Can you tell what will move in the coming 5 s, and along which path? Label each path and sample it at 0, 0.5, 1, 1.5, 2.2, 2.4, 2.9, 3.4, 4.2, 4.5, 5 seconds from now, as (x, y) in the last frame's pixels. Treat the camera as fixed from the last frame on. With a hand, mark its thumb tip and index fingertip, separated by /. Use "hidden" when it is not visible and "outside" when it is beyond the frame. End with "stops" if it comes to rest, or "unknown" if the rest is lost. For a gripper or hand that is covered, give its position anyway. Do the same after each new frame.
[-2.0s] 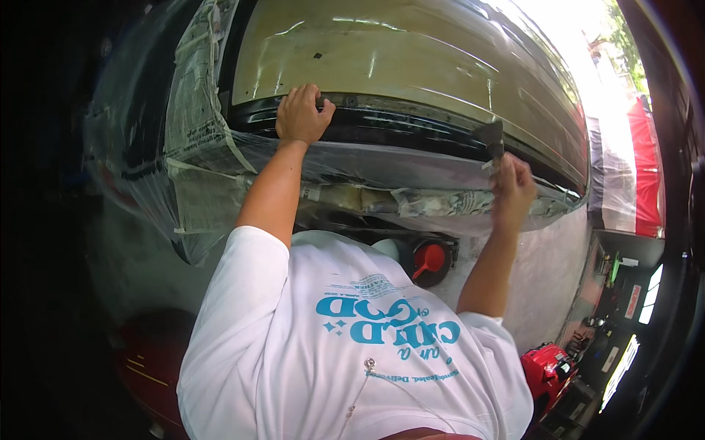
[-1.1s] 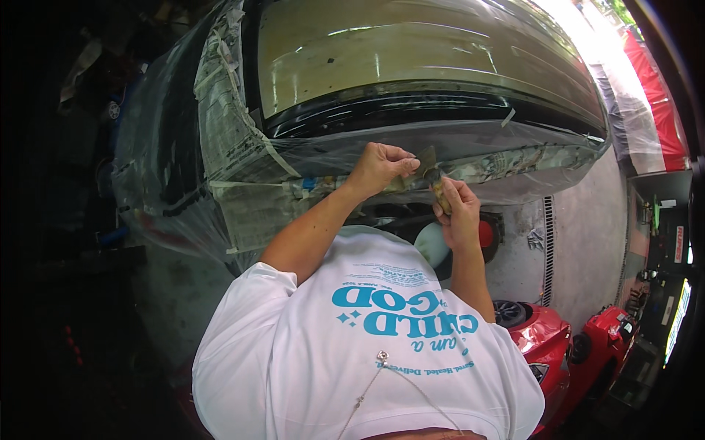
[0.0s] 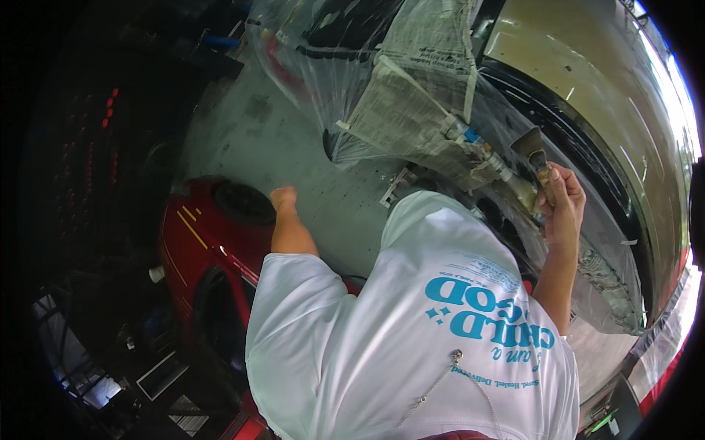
metal scraper with wooden handle: (538, 161) (525, 158) (550, 188) (559, 273) (599, 240) (625, 213) (619, 169) (620, 156) stops
left hand: (292, 184)/(291, 190) (281, 182)/(275, 182) (396, 49)/(383, 29) (547, 95)/(543, 86) (543, 93)/(538, 89) (543, 96)/(536, 91) (550, 97)/(541, 90) (554, 101)/(544, 94) (551, 97)/(539, 88) stops
right hand: (554, 169)/(546, 167) (539, 174)/(530, 165) (552, 209)/(552, 191) (556, 294)/(562, 278) (594, 258)/(598, 250) (621, 221)/(630, 220) (621, 173)/(627, 176) (624, 157)/(632, 164) (626, 161)/(632, 169) (623, 154)/(630, 158) (619, 157)/(626, 160)

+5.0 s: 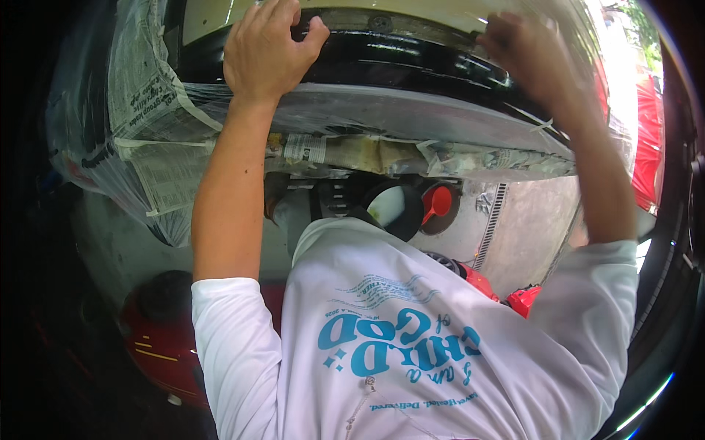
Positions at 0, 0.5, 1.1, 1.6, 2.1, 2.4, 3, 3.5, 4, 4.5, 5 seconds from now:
metal scraper with wooden handle: (479, 37) (471, 32) (470, 30) (466, 27) (474, 27) (471, 25) (478, 30) (475, 26) (471, 27) (466, 26) (475, 33)
right hand: (482, 35)/(499, 34) (475, 34)/(490, 28) (475, 29)/(489, 25) (471, 29)/(489, 25) (478, 30)/(497, 25) (480, 14)/(489, 9) (481, 14)/(494, 12) (480, 15)/(494, 11) (477, 17)/(492, 11) (472, 13)/(487, 7) (478, 39)/(495, 36)

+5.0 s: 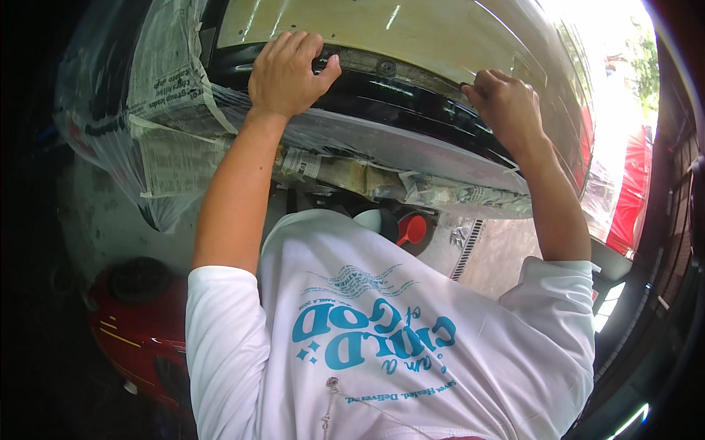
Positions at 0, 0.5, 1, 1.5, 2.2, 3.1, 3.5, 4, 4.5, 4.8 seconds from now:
metal scraper with wooden handle: (465, 87) (459, 80) (457, 78) (454, 71) (451, 71) (447, 75) (460, 77) (459, 79) (462, 77) (517, 89)
right hand: (467, 92)/(482, 91) (466, 79)/(483, 79) (467, 79)/(477, 69) (461, 57)/(471, 50) (456, 61)/(471, 52) (453, 74)/(468, 65) (467, 82)/(481, 76) (471, 73)/(482, 67) (466, 73)/(476, 64) (530, 97)/(537, 95)

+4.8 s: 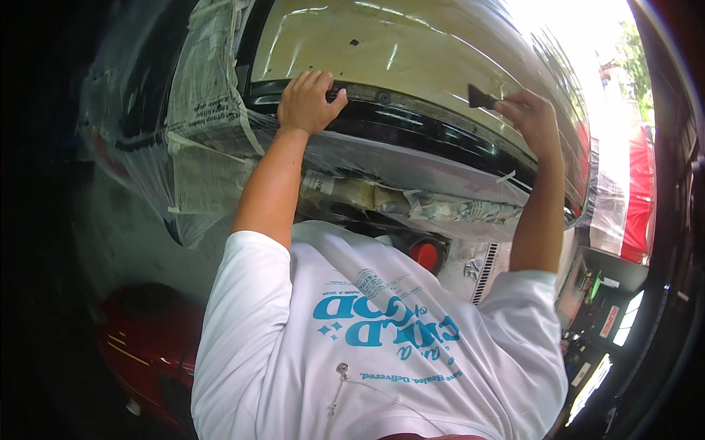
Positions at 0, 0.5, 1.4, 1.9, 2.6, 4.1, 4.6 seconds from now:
metal scraper with wooden handle: (488, 101) (449, 225) (389, 225) (349, 218) (305, 186) (455, 154) (438, 107)
left hand: (342, 92)/(327, 87) (342, 90)/(332, 84) (377, 207)/(375, 206) (273, 176)/(275, 176) (185, 284)/(182, 290) (330, 81)/(324, 76) (323, 76)/(322, 70)
right hand: (498, 105)/(506, 104) (459, 237)/(450, 235) (401, 235)/(395, 236) (366, 224)/(362, 224) (320, 183)/(319, 183) (455, 166)/(463, 155) (438, 109)/(444, 105)

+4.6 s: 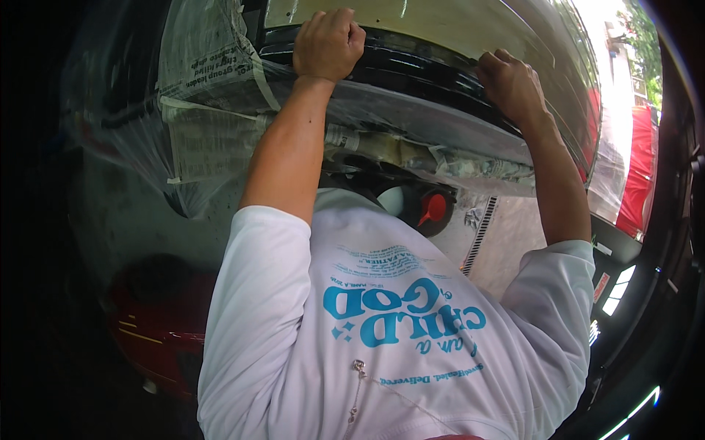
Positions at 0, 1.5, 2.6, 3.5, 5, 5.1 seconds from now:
metal scraper with wooden handle: (480, 68) (473, 53) (472, 58) (467, 54) (465, 49) (462, 51)
left hand: (354, 22)/(352, 15) (356, 24)/(348, 10) (356, 26)/(347, 7) (358, 28)/(347, 3) (360, 26)/outside (360, 27)/outside
right hand: (482, 70)/(486, 67) (476, 48)/(488, 42) (482, 64)/(486, 61) (475, 53)/(483, 46) (468, 45)/(481, 42) (467, 50)/(482, 48)

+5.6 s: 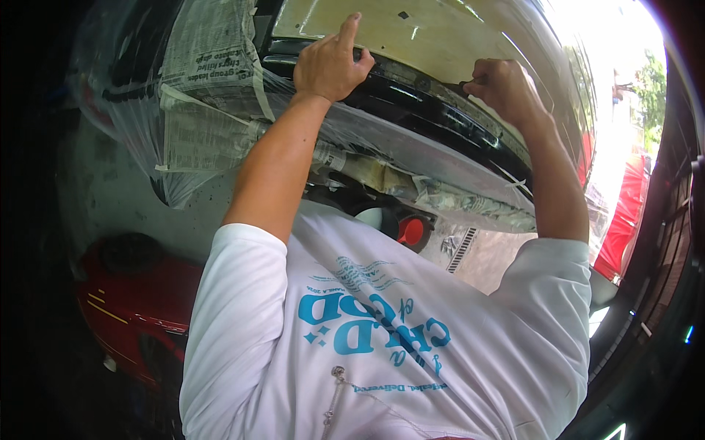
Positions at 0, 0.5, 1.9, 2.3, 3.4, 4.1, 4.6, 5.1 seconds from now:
metal scraper with wooden handle: (464, 87) (462, 89) (477, 99) (467, 101) (517, 125) (418, 224) (362, 208) (319, 200)
left hand: (365, 50)/(356, 14) (366, 51)/(357, 15) (367, 50)/(353, 11) (368, 53)/(354, 14) (366, 52)/(352, 11) (387, 144)/(386, 133) (359, 182)/(357, 173) (207, 144)/(207, 146)
right hand: (469, 86)/(480, 80) (471, 84)/(482, 77) (482, 102)/(494, 98) (472, 99)/(484, 96) (527, 139)/(529, 140) (432, 237)/(422, 234) (386, 216)/(376, 215) (346, 205)/(338, 204)

